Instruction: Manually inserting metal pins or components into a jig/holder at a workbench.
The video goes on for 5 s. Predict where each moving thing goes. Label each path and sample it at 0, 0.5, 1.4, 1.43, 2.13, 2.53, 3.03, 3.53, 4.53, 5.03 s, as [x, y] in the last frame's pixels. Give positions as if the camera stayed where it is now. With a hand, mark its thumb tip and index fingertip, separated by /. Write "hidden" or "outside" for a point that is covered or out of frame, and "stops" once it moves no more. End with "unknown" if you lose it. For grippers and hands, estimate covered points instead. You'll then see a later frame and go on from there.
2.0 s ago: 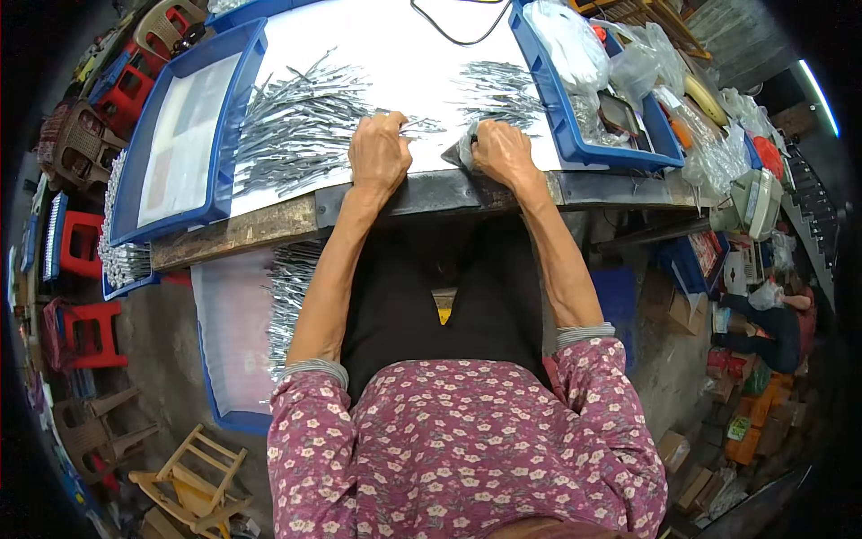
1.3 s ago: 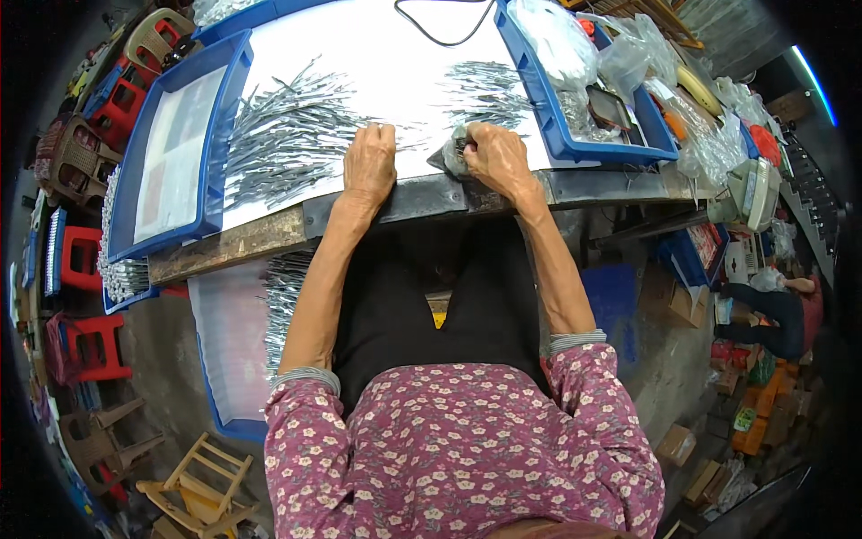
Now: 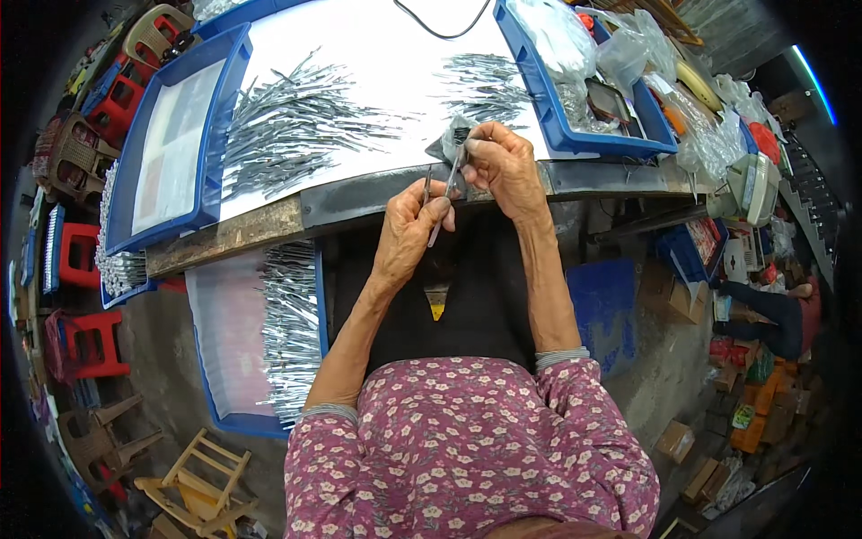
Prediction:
bunch of thin metal rods: [436, 198] [437, 200] [437, 211] [437, 211] [418, 214] [390, 186] [401, 151] [411, 124] [415, 138] [423, 146]
left hand: [451, 197]/[457, 197] [448, 200]/[457, 202] [444, 205]/[456, 215] [444, 207]/[456, 217] [424, 202]/[437, 213] [397, 182]/[407, 191] [397, 135]/[397, 124] [405, 129]/[413, 118] [436, 138]/[436, 135] [445, 151]/[447, 154]
right hand: [471, 145]/[467, 143] [471, 142]/[465, 144] [470, 154]/[463, 153] [471, 156]/[464, 156] [468, 136]/[466, 132] [462, 135]/[473, 138] [476, 134]/[486, 134] [478, 141]/[482, 137] [449, 160]/[449, 146] [472, 136]/[468, 132]

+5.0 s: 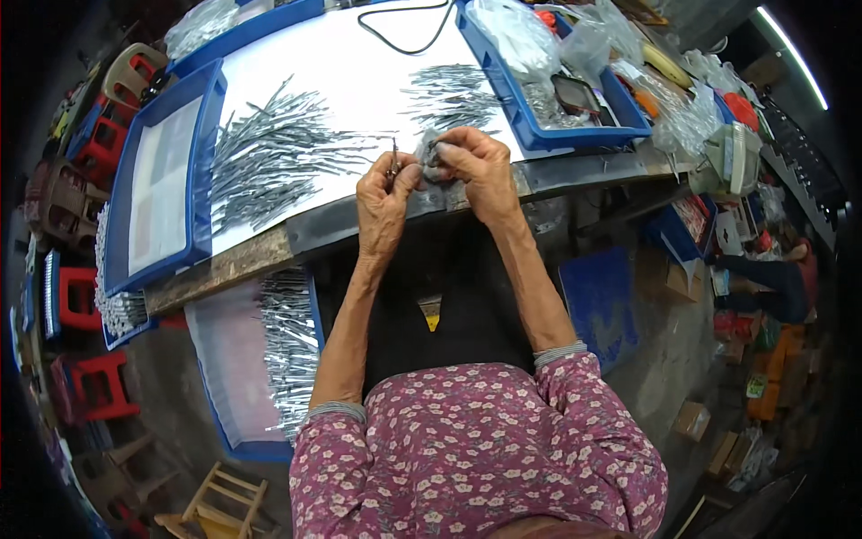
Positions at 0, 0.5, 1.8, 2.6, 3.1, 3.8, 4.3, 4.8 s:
bunch of thin metal rods: [395, 164] [412, 200] [386, 214] [378, 161] [375, 136] [373, 155] [409, 191] [409, 195]
left hand: [416, 166]/[418, 169] [425, 191]/[429, 194] [390, 191]/[400, 198] [376, 162]/[372, 151] [381, 145]/[375, 140] [374, 137]/[380, 134] [414, 175]/[421, 171] [416, 180]/[420, 179]
right hand: [441, 148]/[436, 145] [454, 146]/[444, 146] [440, 149]/[441, 146] [439, 153]/[455, 154] [443, 146]/[443, 148] [442, 152]/[435, 144] [443, 137]/[434, 137] [445, 143]/[435, 144]

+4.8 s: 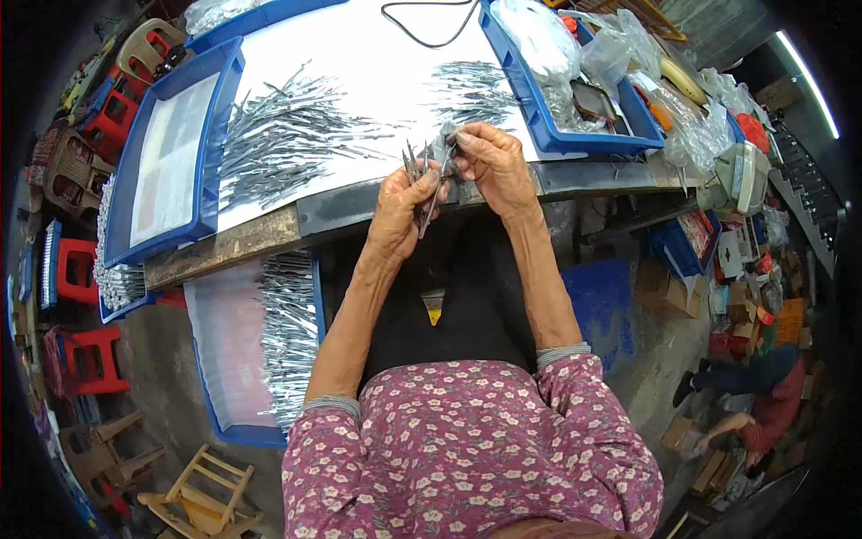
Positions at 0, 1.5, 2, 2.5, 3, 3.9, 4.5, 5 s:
bunch of thin metal rods: [426, 185] [399, 199] [381, 136] [400, 143] [401, 145] [396, 137] [396, 145] [403, 156]
left hand: [435, 170]/[438, 169] [401, 178]/[414, 183] [395, 142]/[390, 150] [399, 154]/[388, 151] [399, 157]/[391, 148] [403, 146]/[394, 135] [415, 143]/[417, 146] [425, 155]/[426, 156]
right hand: [467, 136]/[456, 136] [459, 144]/[458, 143] [456, 139]/[464, 139] [471, 131]/[468, 137] [515, 163]/[510, 170] [454, 147]/[463, 143] [455, 147]/[464, 143] [466, 146]/[468, 148]

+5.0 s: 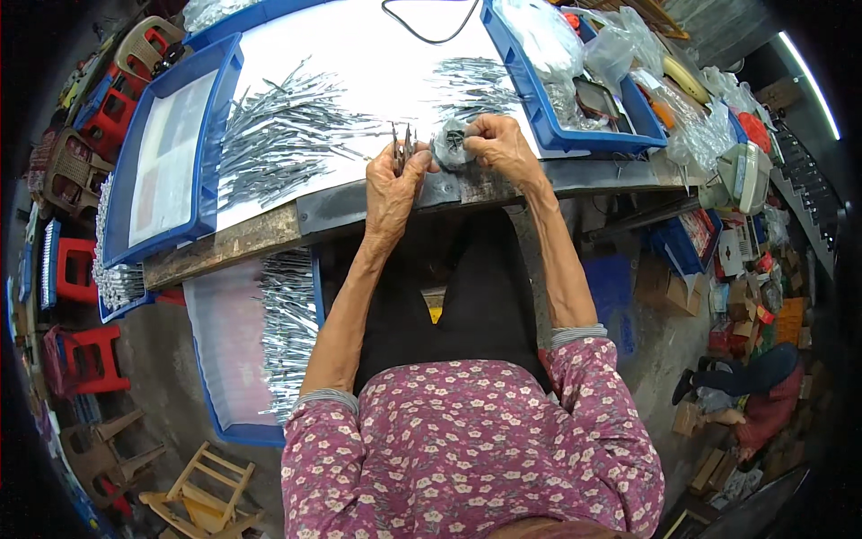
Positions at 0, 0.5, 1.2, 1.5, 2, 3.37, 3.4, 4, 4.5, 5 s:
bunch of thin metal rods: [404, 154] [421, 161] [432, 184] [432, 185] [439, 199] [400, 154] [400, 145] [482, 70] hidden hidden
left hand: [427, 153]/[428, 153] [442, 155]/[443, 159] [454, 181]/[451, 182] [454, 185]/[452, 185] [454, 199]/[452, 203] [415, 141]/[425, 148] [417, 129]/[426, 135] [483, 73]/[489, 71] [477, 81]/[467, 61] [394, 123]/[402, 117]
right hand: [468, 143]/[470, 145] [456, 178]/[451, 160] [474, 142]/[465, 143] [473, 145]/[465, 148] [465, 176]/[462, 179] [472, 140]/[472, 140] [473, 141]/[474, 142] [502, 191]/[501, 193] [511, 200]/[509, 199] [492, 199]/[491, 200]

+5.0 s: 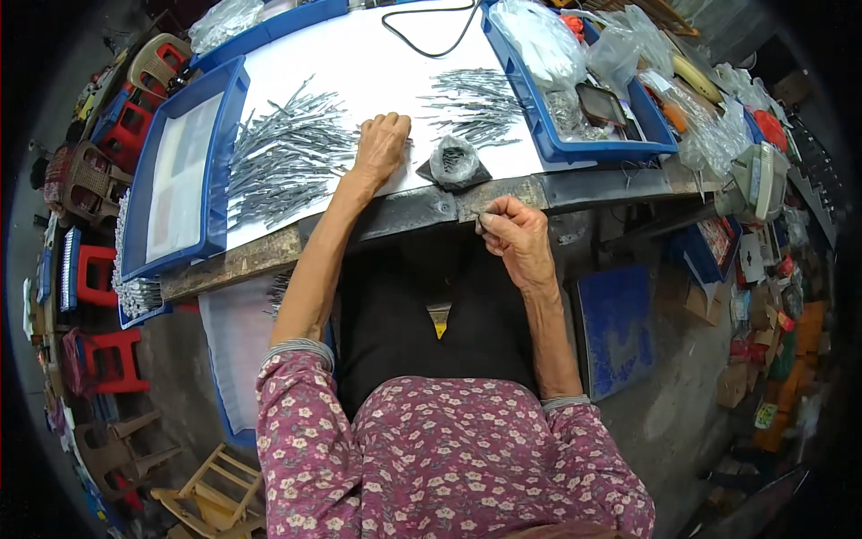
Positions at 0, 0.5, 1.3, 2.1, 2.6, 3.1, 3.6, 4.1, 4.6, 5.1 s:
bunch of thin metal rods: hidden hidden [437, 210] [444, 220] [443, 224] [442, 225] [440, 231] [435, 234] [435, 233] [443, 238]
left hand: [396, 140]/[403, 134] [402, 134]/[410, 127] [443, 189]/[444, 186] [447, 216]/[445, 212] [447, 221]/[443, 216] [444, 226]/[436, 217] [441, 226]/[438, 222] [437, 227]/[434, 222] [435, 228]/[434, 223] [439, 225]/[444, 224]
right hand: [488, 217]/[487, 218] [497, 206]/[494, 208] [463, 202]/[464, 203] [468, 190]/[464, 189] [461, 193]/[458, 196] [454, 211]/[453, 213] [458, 156]/[460, 151] [459, 157]/[468, 155] [460, 150]/[466, 148] [461, 165]/[460, 155]

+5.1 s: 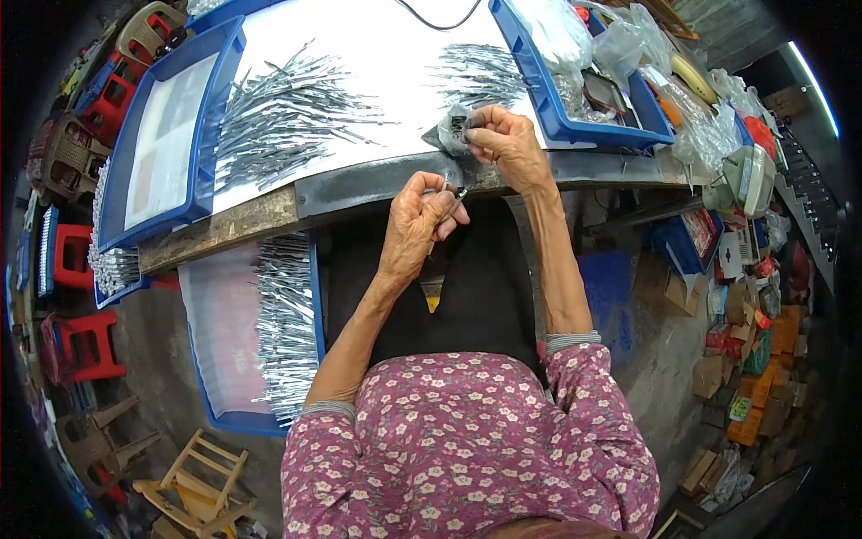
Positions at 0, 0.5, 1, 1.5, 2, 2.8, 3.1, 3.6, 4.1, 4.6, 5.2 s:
bunch of thin metal rods: [451, 205] [449, 211] [444, 213] [446, 217] [446, 220] [449, 226] [449, 217] [444, 94] [492, 42] hidden hidden
left hand: [450, 191]/[453, 191] [448, 188]/[452, 189] [446, 189]/[450, 190] [447, 191]/[453, 196] [448, 195]/[457, 197] [451, 201]/[454, 212] [457, 201]/[460, 204] [452, 105]/[455, 104] [493, 44]/[497, 45] [475, 58]/[483, 52] [363, 127]/[365, 111]
right hand: [471, 133]/[469, 124] [460, 155]/[450, 143] [455, 156]/[445, 156] [458, 157]/[448, 159] [458, 160]/[446, 164] [455, 185]/[455, 192] [462, 178]/[459, 185] [468, 130]/[466, 126] [465, 142]/[460, 137] stops

